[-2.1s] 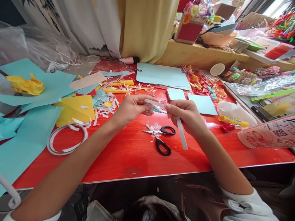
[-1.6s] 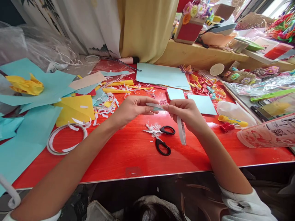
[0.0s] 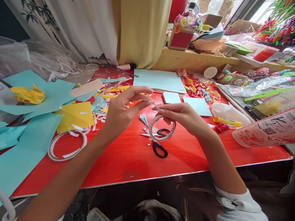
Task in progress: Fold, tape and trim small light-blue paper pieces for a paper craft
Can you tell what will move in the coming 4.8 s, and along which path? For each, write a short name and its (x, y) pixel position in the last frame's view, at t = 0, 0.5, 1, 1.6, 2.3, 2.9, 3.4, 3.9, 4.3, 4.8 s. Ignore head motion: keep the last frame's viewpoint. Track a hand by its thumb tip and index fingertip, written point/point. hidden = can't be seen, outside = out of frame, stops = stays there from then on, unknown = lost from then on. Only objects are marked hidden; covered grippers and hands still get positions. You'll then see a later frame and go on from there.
white double-sided tape roll: (162, 126) (168, 123) (170, 117) (166, 124) (190, 116) (176, 128) (175, 128) (175, 127) (177, 124) (175, 127)
left hand: (151, 102)/(153, 94) (148, 97)/(150, 94) (152, 104)/(152, 98) (149, 111)/(155, 112) (156, 112)/(162, 92) (156, 122)/(164, 123) (158, 121)/(163, 119) (168, 116)/(166, 117) (166, 114)/(163, 114) (169, 120)/(167, 123)
right hand: (161, 110)/(152, 110) (161, 111)/(154, 109) (162, 108)/(157, 110) (160, 111)/(154, 116) (190, 120)/(193, 100) (177, 131)/(167, 121) (177, 129)/(170, 108) (170, 129)/(163, 111) (177, 125)/(176, 105) (170, 128)/(164, 112)

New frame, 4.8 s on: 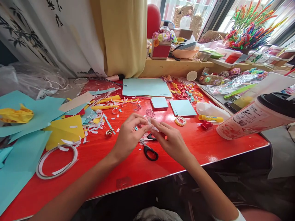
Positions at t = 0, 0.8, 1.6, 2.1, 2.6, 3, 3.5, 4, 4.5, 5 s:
white double-sided tape roll: (157, 130) (162, 125) (186, 128) (180, 132) stops
small folded light-blue paper piece: (136, 129) (136, 129) (136, 129) (128, 125) (129, 115) (133, 110) (132, 111) (132, 109) (130, 108) (129, 115)
short strip of white tape: hidden hidden hidden hidden (124, 112) (120, 113) (134, 105) (128, 121) (130, 118) (121, 125)
left hand: (152, 125)/(151, 127) (145, 117)/(145, 114) (134, 117)/(135, 114) (130, 126)/(130, 125) (125, 112)/(130, 105) (125, 108)/(125, 106) (133, 113)/(133, 103) (131, 111)/(132, 104) (130, 108)/(133, 108) (130, 112)/(132, 114)
right hand: (154, 131)/(148, 118) (166, 125)/(161, 116) (158, 127)/(156, 124) (134, 127)/(132, 123) (133, 118)/(134, 123) (133, 115)/(135, 117) (132, 115)/(130, 116) (133, 114)/(132, 113) (132, 114)/(128, 114) (133, 114)/(125, 119)

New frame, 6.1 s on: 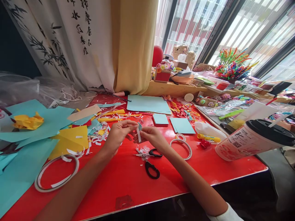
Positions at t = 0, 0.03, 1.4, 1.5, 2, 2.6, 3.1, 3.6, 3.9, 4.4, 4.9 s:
short strip of white tape: (139, 135) (138, 135) (131, 140) (131, 136) (140, 134) stops
right hand: (138, 131)/(136, 136) (138, 131)/(136, 137) (138, 129)/(137, 137) (139, 128)/(137, 134) (140, 127)/(133, 129) (140, 127)/(135, 129) (140, 128)/(133, 128) (140, 127)/(135, 129) (140, 127)/(135, 128) (141, 129)/(135, 131) (142, 129)/(137, 134)

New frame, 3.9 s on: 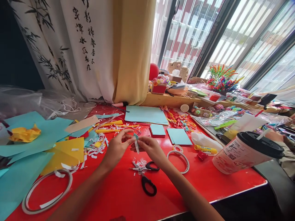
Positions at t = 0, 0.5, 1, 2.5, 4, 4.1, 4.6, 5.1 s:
small folded light-blue paper piece: (136, 141) (136, 143) (135, 143) (128, 141) (131, 144) (131, 144) (131, 144) (130, 141)
short strip of white tape: (137, 147) (137, 147) (136, 148) (130, 146) stops
left hand: (135, 137)/(134, 132) (135, 138)/(134, 133) (136, 139)/(136, 136) (128, 134)/(126, 140) (130, 137)/(130, 142) (130, 137)/(130, 141) (131, 137)/(131, 140) (129, 134)/(129, 138)
right hand: (137, 140)/(132, 141) (138, 142)/(132, 144) (139, 142)/(134, 147) (131, 149)/(135, 158) (131, 149)/(136, 156) (131, 149)/(136, 156) (130, 149)/(136, 155) (129, 163)/(132, 157)

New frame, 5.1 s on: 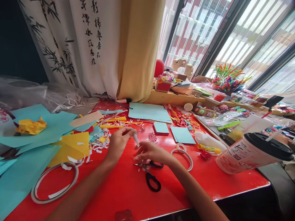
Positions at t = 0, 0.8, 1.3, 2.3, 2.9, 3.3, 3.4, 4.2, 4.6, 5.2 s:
small folded light-blue paper piece: (136, 136) (138, 136) (142, 138) (137, 141) (137, 139) (140, 141) (140, 143) (143, 146) stops
black-handled scissors: (150, 171) (150, 171) (150, 171) (153, 172) (150, 142) (147, 147) (147, 148) (149, 150) stops
left hand: (135, 130)/(134, 133) (139, 130)/(142, 137) (142, 139)/(142, 141) (140, 136)/(139, 132) (138, 133)/(137, 126) (140, 135)/(136, 130) (140, 136)/(135, 132) (143, 139)/(138, 136) stops
right hand: (134, 158)/(136, 152) (143, 139)/(140, 140) (144, 137)/(143, 140) (160, 180)/(157, 172) (149, 150)/(146, 138) (146, 155)/(141, 144) (146, 156)/(141, 147) (146, 154)/(143, 154) (148, 153)/(147, 158) (147, 152)/(150, 160)

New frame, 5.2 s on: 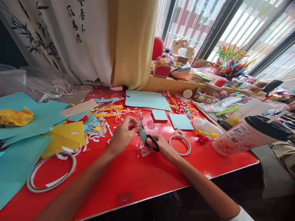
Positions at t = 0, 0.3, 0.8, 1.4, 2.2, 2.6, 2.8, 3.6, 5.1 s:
small folded light-blue paper piece: (142, 134) (142, 134) (143, 132) (139, 133) (132, 124) (131, 123) (133, 126) (131, 128) (143, 123)
black-handled scissors: (148, 138) (148, 138) (149, 137) (159, 128) (151, 140) (150, 141) (150, 142) (147, 144) (145, 132)
left hand: (141, 126)/(137, 125) (141, 126)/(137, 125) (141, 125)/(136, 123) (139, 128)/(139, 119) (137, 123)/(134, 122) (134, 119)/(133, 122) (136, 121)/(134, 124) (134, 125)/(133, 126) (139, 129)/(143, 117)
right hand: (146, 139)/(149, 146) (145, 139)/(148, 147) (145, 139)/(148, 147) (159, 126)/(149, 122) (150, 142)/(141, 141) (148, 145)/(140, 143) (147, 146)/(140, 144) (143, 150)/(145, 152) (143, 125)/(137, 128)

